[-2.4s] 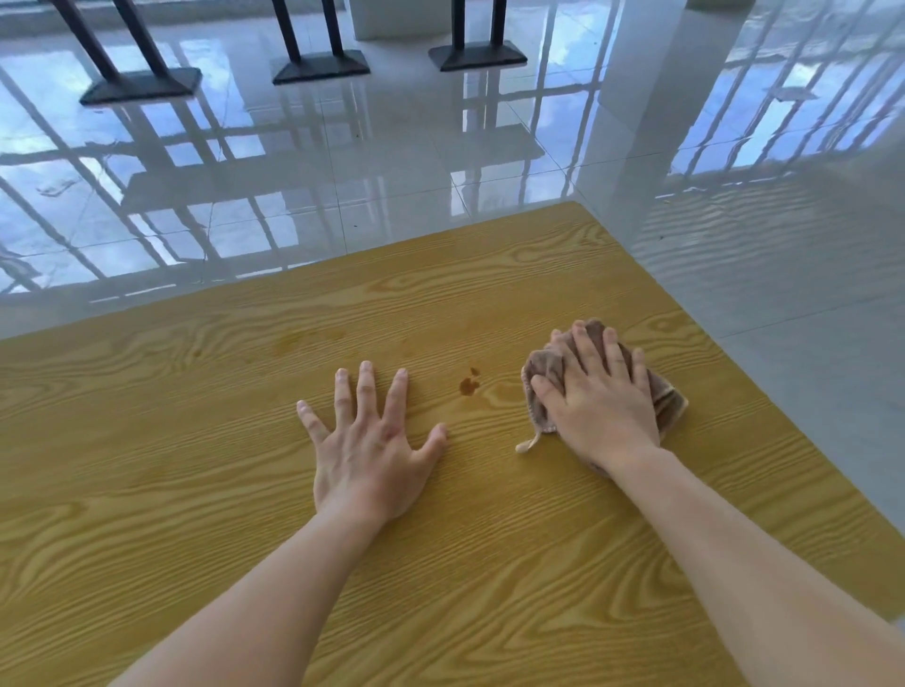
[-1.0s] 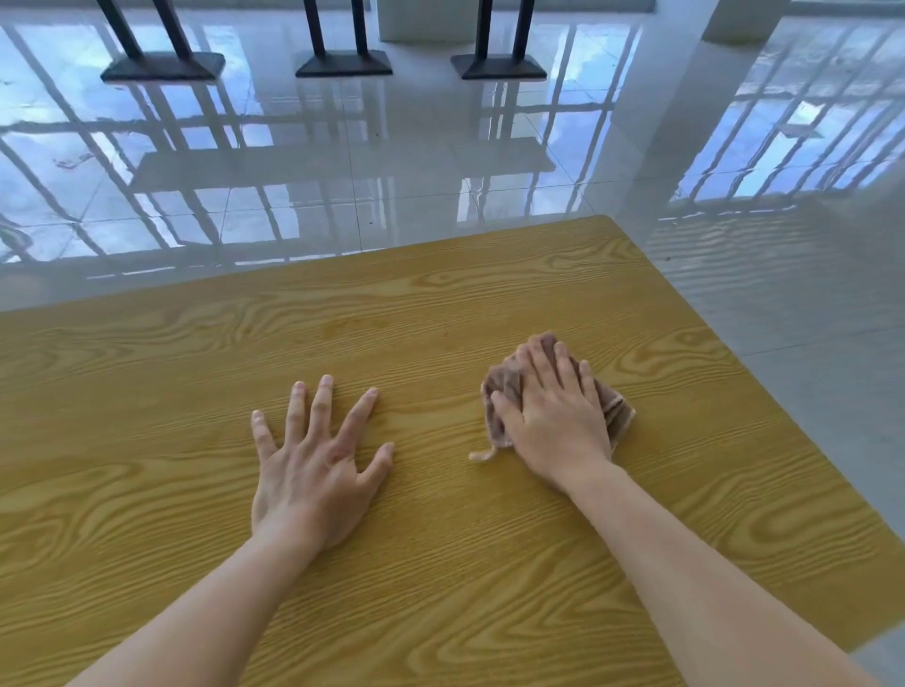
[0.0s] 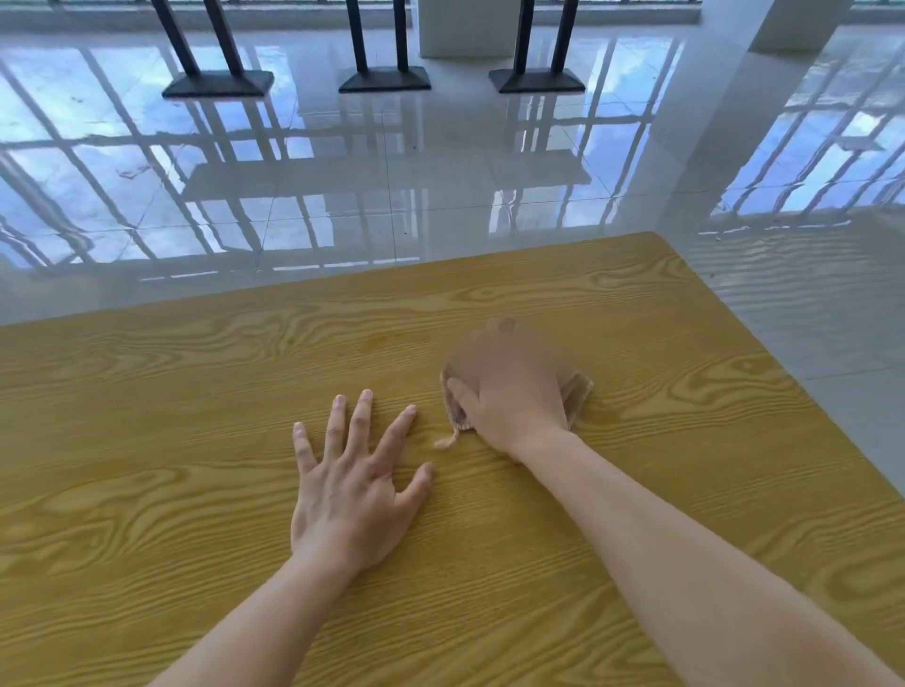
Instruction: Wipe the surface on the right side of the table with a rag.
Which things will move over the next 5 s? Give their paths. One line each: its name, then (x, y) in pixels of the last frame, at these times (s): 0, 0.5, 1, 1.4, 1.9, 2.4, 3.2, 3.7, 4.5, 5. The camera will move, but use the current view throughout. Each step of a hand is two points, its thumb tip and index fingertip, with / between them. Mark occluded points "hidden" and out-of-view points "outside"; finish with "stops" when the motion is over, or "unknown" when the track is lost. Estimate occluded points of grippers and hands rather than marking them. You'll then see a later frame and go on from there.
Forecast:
brown rag: (512, 385) (485, 308) (440, 320) (454, 377) (362, 456) (195, 529) (39, 505) outside outside outside
left hand: (430, 462)/(409, 398) (338, 388)/(325, 338) (311, 376)/(297, 333) (113, 486)/(115, 434) (111, 497)/(106, 438) outside/(36, 495) outside outside outside outside
right hand: (458, 377)/(481, 331) (436, 293)/(472, 268) (395, 310)/(425, 278) (411, 387)/(420, 336) (317, 478)/(324, 408) (147, 562)/(163, 484) outside/(51, 434) outside outside outside/(6, 448)

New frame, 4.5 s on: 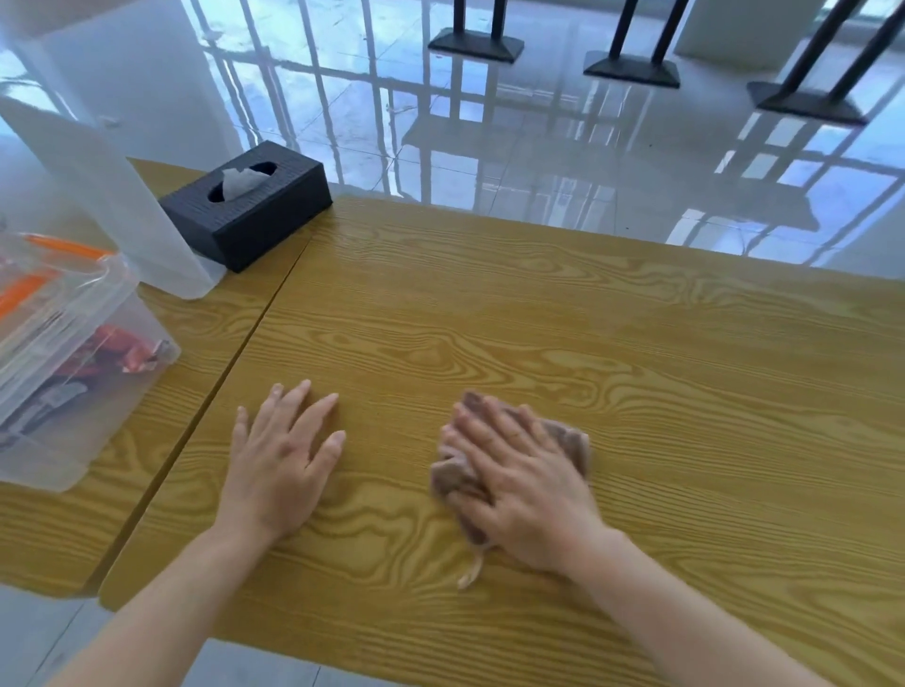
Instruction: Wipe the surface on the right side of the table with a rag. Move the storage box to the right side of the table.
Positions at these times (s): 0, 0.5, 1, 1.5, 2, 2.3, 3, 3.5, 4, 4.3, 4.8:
brown rag: (503, 462) (538, 354) (319, 432) (315, 449) (303, 500) (294, 489) (253, 482) (239, 488) (254, 483) stops
clear storage box with orange handle: (59, 347) (59, 347) (59, 347) (59, 347) (59, 347) (59, 347) (59, 347) (59, 347) (59, 347) (60, 372) (64, 385)
left hand: (336, 433)/(334, 397) (269, 465)/(263, 412) (215, 457)/(224, 408) (296, 474)/(289, 406) (276, 546)/(279, 484) (265, 527)/(268, 476) (247, 487)/(247, 429) (215, 456)/(211, 412) outside outside outside
right hand: (453, 489)/(448, 424) (483, 340)/(515, 304) (254, 464)/(256, 403) (302, 492)/(328, 407) (339, 530)/(325, 484) (327, 506)/(316, 472) (259, 505)/(265, 457) (256, 470)/(261, 445) (136, 338)/(152, 303) (60, 284)/(96, 264) (34, 279)/(97, 263)

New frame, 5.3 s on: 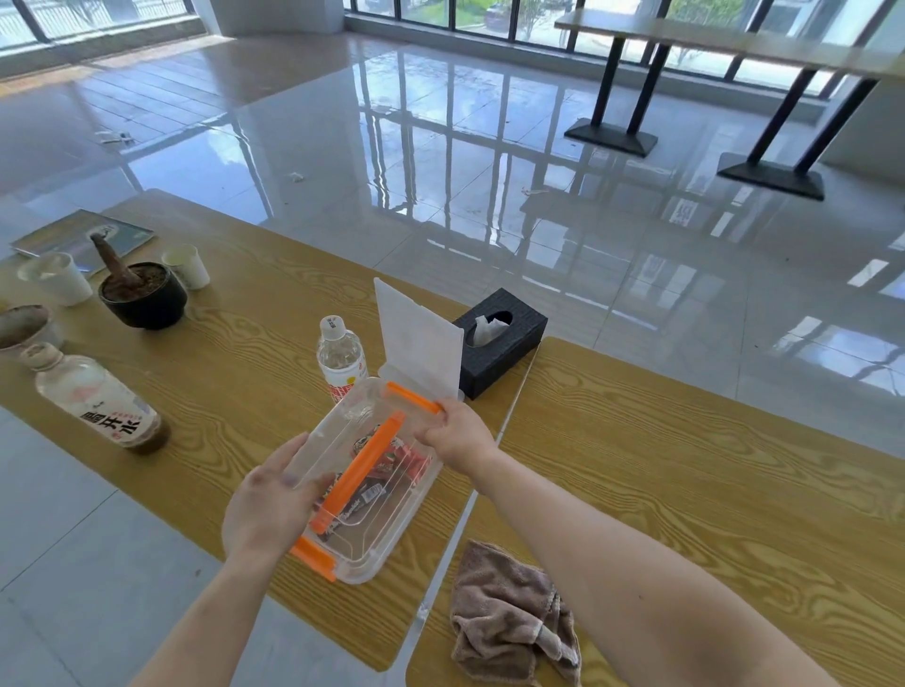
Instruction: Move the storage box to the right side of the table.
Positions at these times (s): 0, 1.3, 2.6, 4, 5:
clear storage box with orange handle: (362, 477) (644, 488) outside (831, 491) (760, 451)
left hand: (328, 465)/(307, 429) (660, 468)/(641, 408) outside outside/(889, 429) (824, 432)/(798, 385)
right hand: (418, 431)/(422, 414) (799, 513)/(804, 490) outside outside outside

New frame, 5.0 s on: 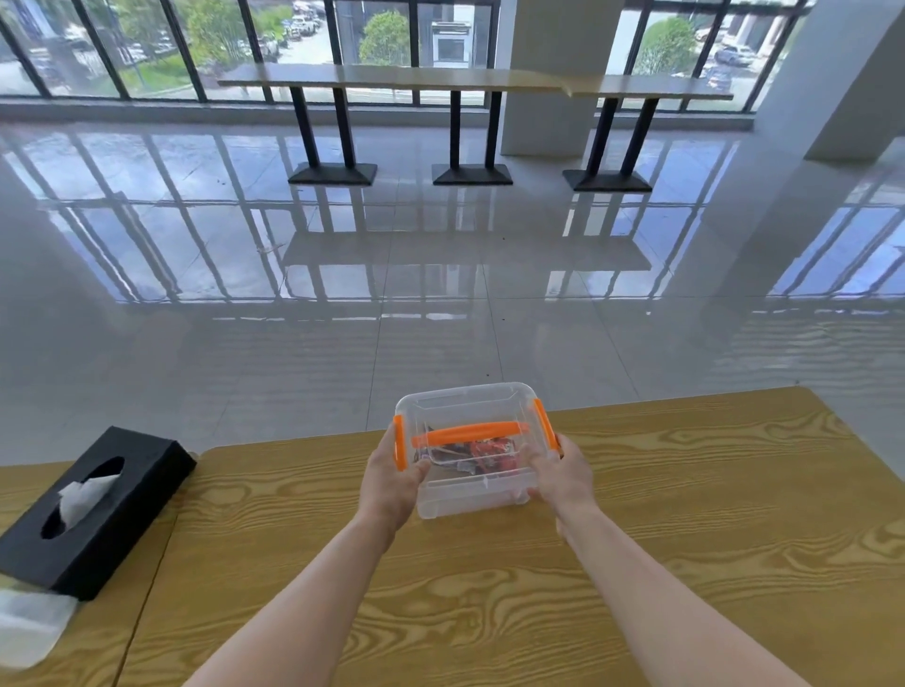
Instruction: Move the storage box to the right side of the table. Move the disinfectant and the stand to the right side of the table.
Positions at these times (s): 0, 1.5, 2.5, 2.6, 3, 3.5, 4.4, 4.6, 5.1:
clear storage box with orange handle: (472, 448) (493, 455) stops
white plastic sign stand: outside outside outside outside outside outside outside outside (178, 556)
left hand: (427, 458)/(403, 417) (453, 473)/(431, 426) (181, 540)/(133, 476) (111, 575)/(55, 513) outside outside outside outside outside
right hand: (523, 439)/(542, 433) (550, 453)/(569, 443) (290, 504)/(299, 454) (229, 527)/(243, 472) outside/(8, 580) outside outside outside (176, 563)/(185, 587)

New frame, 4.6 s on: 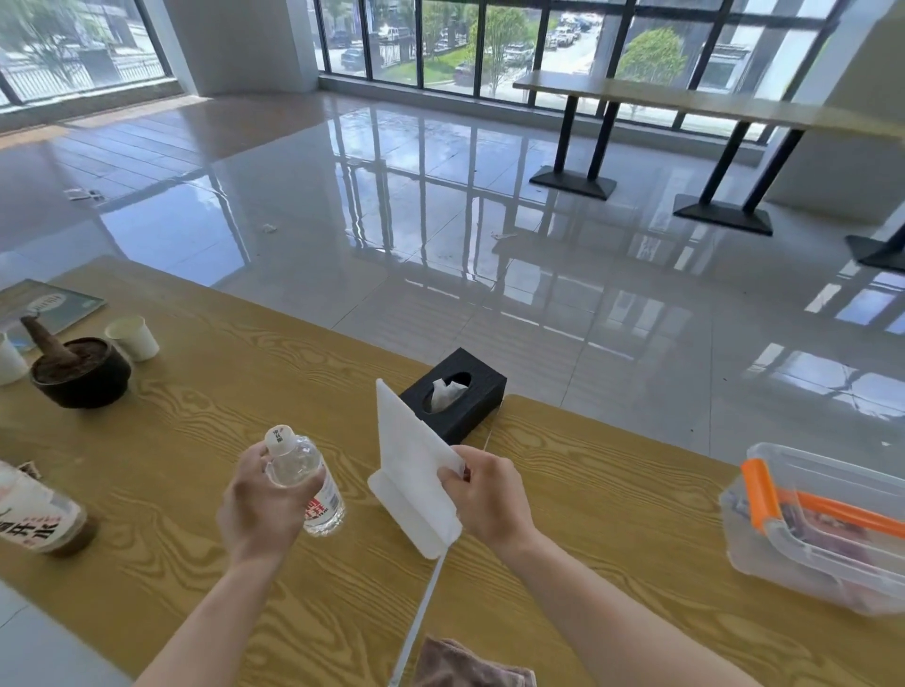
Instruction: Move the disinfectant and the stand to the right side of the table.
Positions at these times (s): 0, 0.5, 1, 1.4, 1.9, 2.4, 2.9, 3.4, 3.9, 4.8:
clear disinfectant bottle: (304, 482) (437, 468) (536, 466) (583, 472) (687, 518) outside outside outside outside outside
white plastic sign stand: (416, 469) (550, 470) (641, 492) (698, 550) outside outside outside outside outside outside
left hand: (322, 466)/(282, 450) (462, 462)/(431, 435) (566, 462)/(543, 431) (618, 473)/(591, 436) (738, 533)/(709, 481) outside outside outside outside outside
right hand: (449, 471)/(457, 488) (600, 480)/(605, 501) (710, 507)/(720, 532) (785, 573)/(791, 588) outside outside outside outside outside outside

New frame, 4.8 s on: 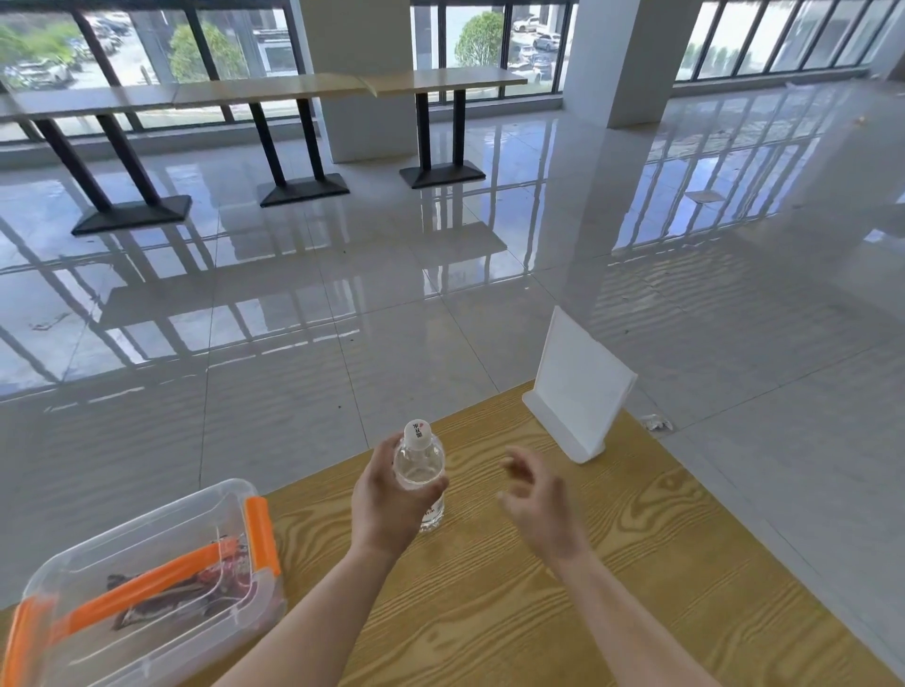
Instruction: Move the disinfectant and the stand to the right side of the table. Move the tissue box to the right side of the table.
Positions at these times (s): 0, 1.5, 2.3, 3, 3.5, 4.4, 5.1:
clear disinfectant bottle: (421, 475) (472, 434) stops
left hand: (449, 478)/(413, 438) (215, 601)/(198, 553) outside unknown
right hand: (499, 499)/(506, 452) (400, 532)/(408, 507) outside outside outside outside outside

